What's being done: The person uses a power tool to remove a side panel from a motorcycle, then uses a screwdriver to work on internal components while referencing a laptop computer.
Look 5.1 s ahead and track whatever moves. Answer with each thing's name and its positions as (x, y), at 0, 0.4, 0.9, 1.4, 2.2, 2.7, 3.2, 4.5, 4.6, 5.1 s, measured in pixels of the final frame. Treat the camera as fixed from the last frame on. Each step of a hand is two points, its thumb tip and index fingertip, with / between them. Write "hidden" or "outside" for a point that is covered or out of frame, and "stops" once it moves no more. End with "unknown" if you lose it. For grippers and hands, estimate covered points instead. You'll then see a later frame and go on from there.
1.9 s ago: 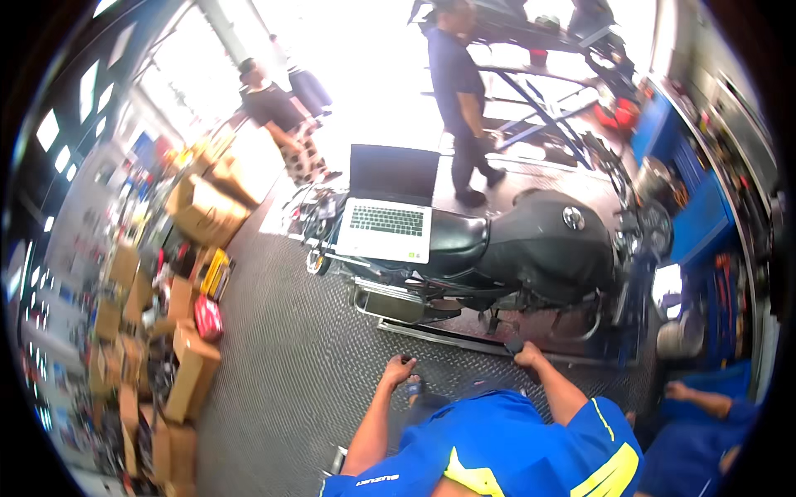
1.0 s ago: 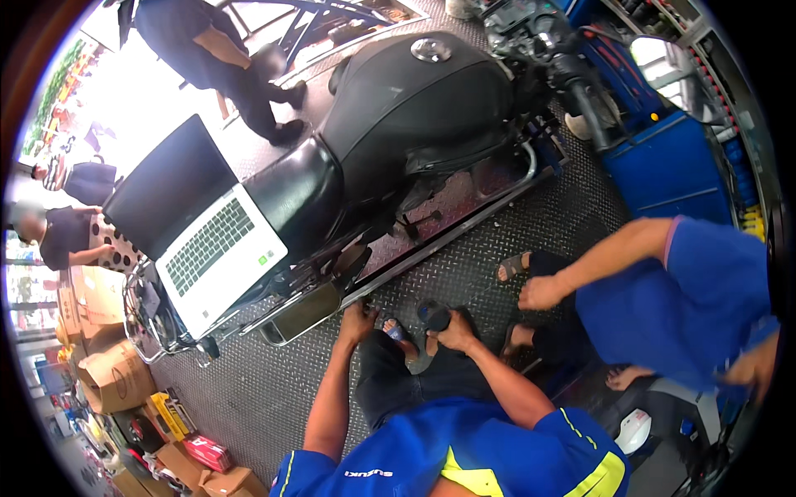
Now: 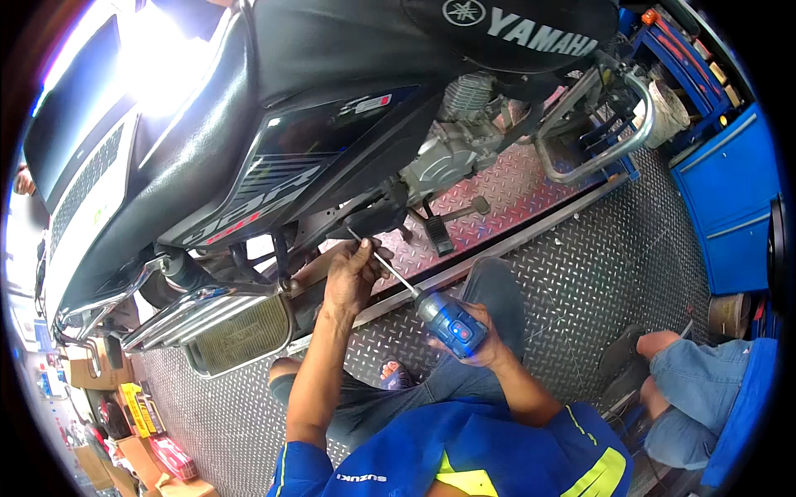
blue cordless power driver: (450, 323) (449, 316) (436, 309) (440, 308) (461, 302) (464, 305) (461, 317) (516, 250) (481, 275) (430, 302)
left hand: (366, 240)/(378, 244) (387, 213)/(399, 215) (380, 207)/(390, 201) (387, 200)/(399, 205) (384, 183)/(394, 177) (366, 179)/(385, 176) (378, 178)/(389, 174) (423, 268)/(424, 266) (430, 278)/(432, 281) (397, 261)/(386, 250)
right hand: (433, 342)/(437, 309) (436, 324)/(452, 282) (423, 316)/(439, 277) (421, 311)/(439, 275) (436, 303)/(452, 276) (439, 309)/(455, 279) (440, 316)/(457, 286) (507, 243)/(512, 238) (468, 260)/(472, 260) (422, 306)/(429, 295)

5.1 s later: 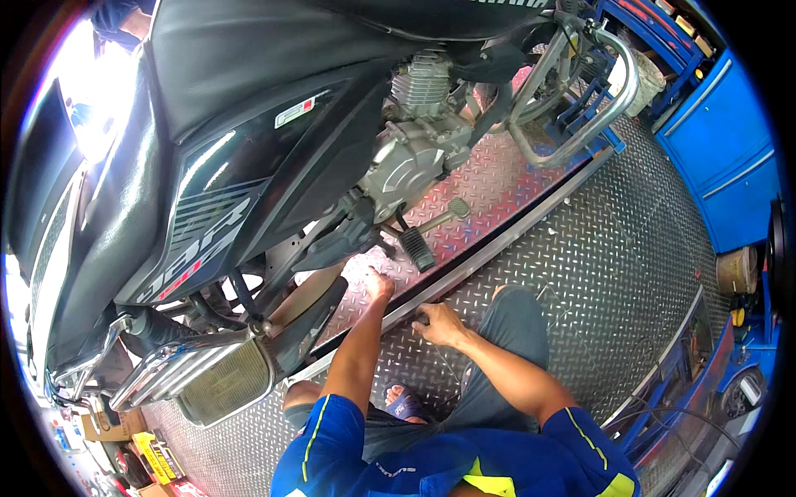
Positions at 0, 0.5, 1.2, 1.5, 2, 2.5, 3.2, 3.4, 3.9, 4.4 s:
chrome folding side rack: (178, 367) (178, 367) (178, 367) (166, 385) (219, 407) (233, 397) (221, 419) stops
left hand: (385, 279)/(372, 269) (384, 306)/(375, 297) (147, 318)/(143, 321) (179, 337)/(170, 349) (283, 422)/(266, 423) (309, 415)/(288, 415) (133, 276)/(158, 268) (121, 277)/(146, 255) (119, 278)/(128, 259) (110, 281)/(132, 255)
right hand: (415, 325)/(421, 312) (402, 310)/(408, 297) (380, 103)/(375, 100) (379, 84)/(374, 89) (389, 79)/(375, 78) (388, 77)/(378, 76) (381, 74)/(372, 76) (380, 78)/(375, 79) (418, 50)/(378, 58) (365, 50)/(367, 52)

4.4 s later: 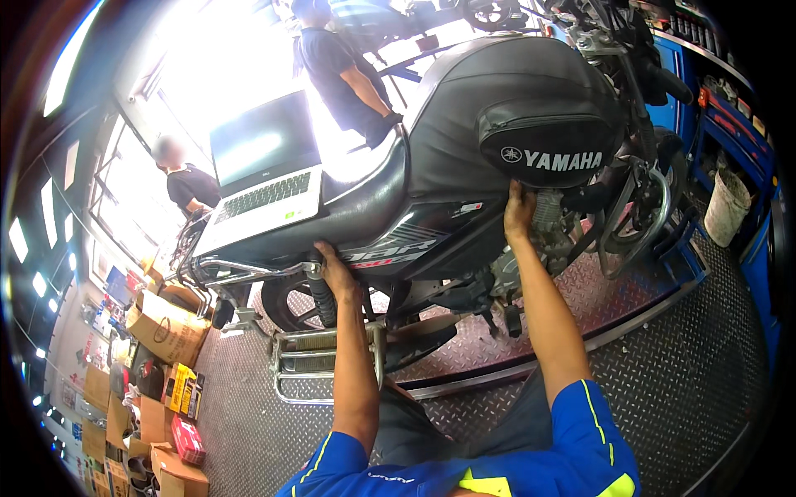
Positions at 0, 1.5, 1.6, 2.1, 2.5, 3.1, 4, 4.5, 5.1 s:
black motorcycle side panel: (427, 242) (634, 334) (632, 330) (572, 314) (555, 319) (567, 319) hidden hidden hidden
black diagnostic adapter box with cables: hidden hidden hidden hidden hidden hidden (191, 216) (191, 216) (205, 224)
beige USB cable: hidden hidden hidden hidden hidden hidden hidden (213, 255) (156, 209)
left hand: (318, 240)/(328, 238) (300, 356)/(288, 345) (296, 368)/(285, 358) (327, 379)/(313, 361) (271, 343)/(254, 330) (165, 239)/(162, 247) (181, 358)/(173, 355) (203, 233)/(202, 239) (192, 242)/(196, 248)
right hand: (512, 179)/(514, 178) (706, 262)/(704, 281) (680, 278)/(683, 295) (614, 315)/(604, 329) (592, 319)/(586, 327) (586, 366)/(572, 379) (546, 407)/(570, 401) (274, 263)/(292, 267) (212, 262)/(226, 262)

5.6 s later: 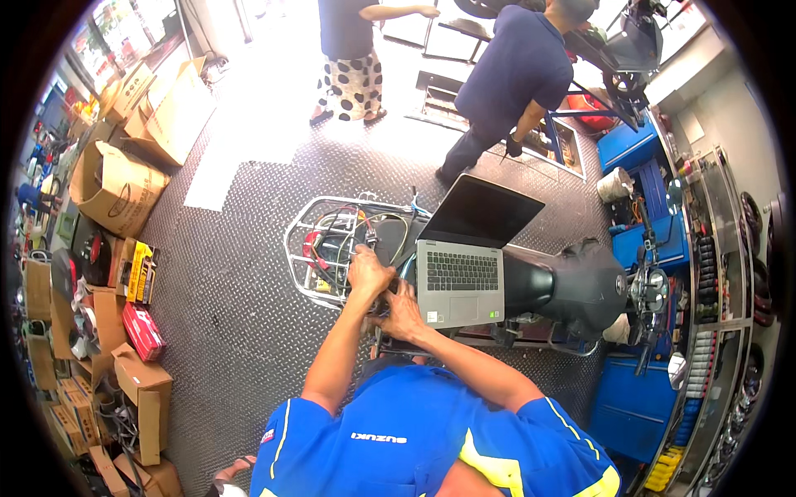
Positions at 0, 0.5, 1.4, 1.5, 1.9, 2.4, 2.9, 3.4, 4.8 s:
black diagnostic adapter box with cables: (379, 281) (346, 251) (348, 255) (350, 258) (344, 265) stops
beige USB cable: (400, 239) (400, 239) (407, 291) (408, 294) (399, 268) (411, 279) (409, 279) stops
black diagnostic cable with red connector: hidden (385, 280) (424, 314) (420, 318) (411, 334) (457, 340) (492, 309) hidden hidden
left hand: (393, 266)/(364, 254) (346, 251)/(340, 236) (352, 262)/(333, 246) (364, 259)/(345, 253) (394, 274)/(388, 271) (403, 282)/(400, 277) (405, 284)/(404, 279) (411, 288)/(410, 277) (441, 231)/(431, 232)
right hand: (372, 319)/(379, 292) (382, 291)/(392, 277) (418, 318)/(413, 319) (409, 325)/(404, 323) (407, 343)/(405, 329) (453, 342)/(455, 335) (483, 309)/(485, 306) (494, 273)/(500, 260) (508, 311)/(505, 319)

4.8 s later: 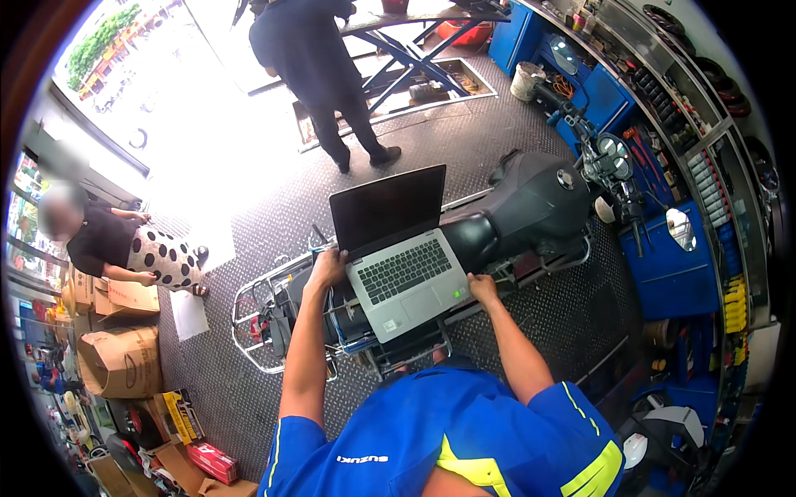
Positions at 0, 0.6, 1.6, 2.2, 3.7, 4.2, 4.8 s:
black diagnostic adapter box with cables: (280, 333) (280, 333) (285, 340) (294, 413) (395, 352) (395, 345) (391, 346)
black diagnostic cable with red connector: hidden (483, 272) (468, 310) (409, 362) (429, 377) (441, 371) (413, 376)
left hand: (346, 253)/(341, 257) (313, 272)/(304, 269) (291, 320)/(256, 305) (282, 405)/(254, 377) (379, 352)/(388, 349) (383, 356)/(389, 353) (396, 394)/(400, 392)
right hand: (468, 273)/(472, 281) (474, 267)/(478, 270) (460, 312)/(464, 302) (408, 376)/(399, 362) (427, 386)/(431, 377) (435, 377)/(443, 376) (425, 368)/(431, 368)

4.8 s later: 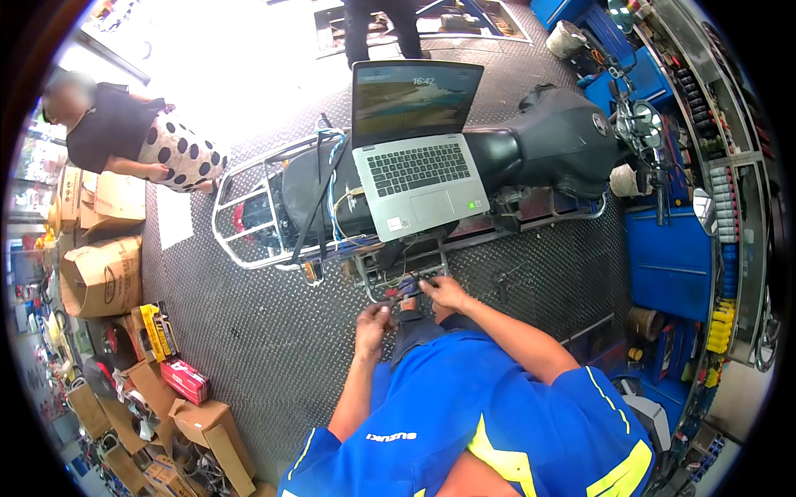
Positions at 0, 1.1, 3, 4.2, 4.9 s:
black diagnostic cable with red connector: (408, 291) (556, 345) (545, 255) (505, 240) hidden
left hand: (387, 309)/(392, 307) (406, 260)/(397, 248) (387, 273)/(386, 270) (475, 214)/(472, 210) (439, 234)/(432, 227)
right hand: (422, 285)/(428, 287) (604, 324)/(594, 324) (546, 261)/(543, 258) (505, 243)/(503, 243) (459, 210)/(455, 215)

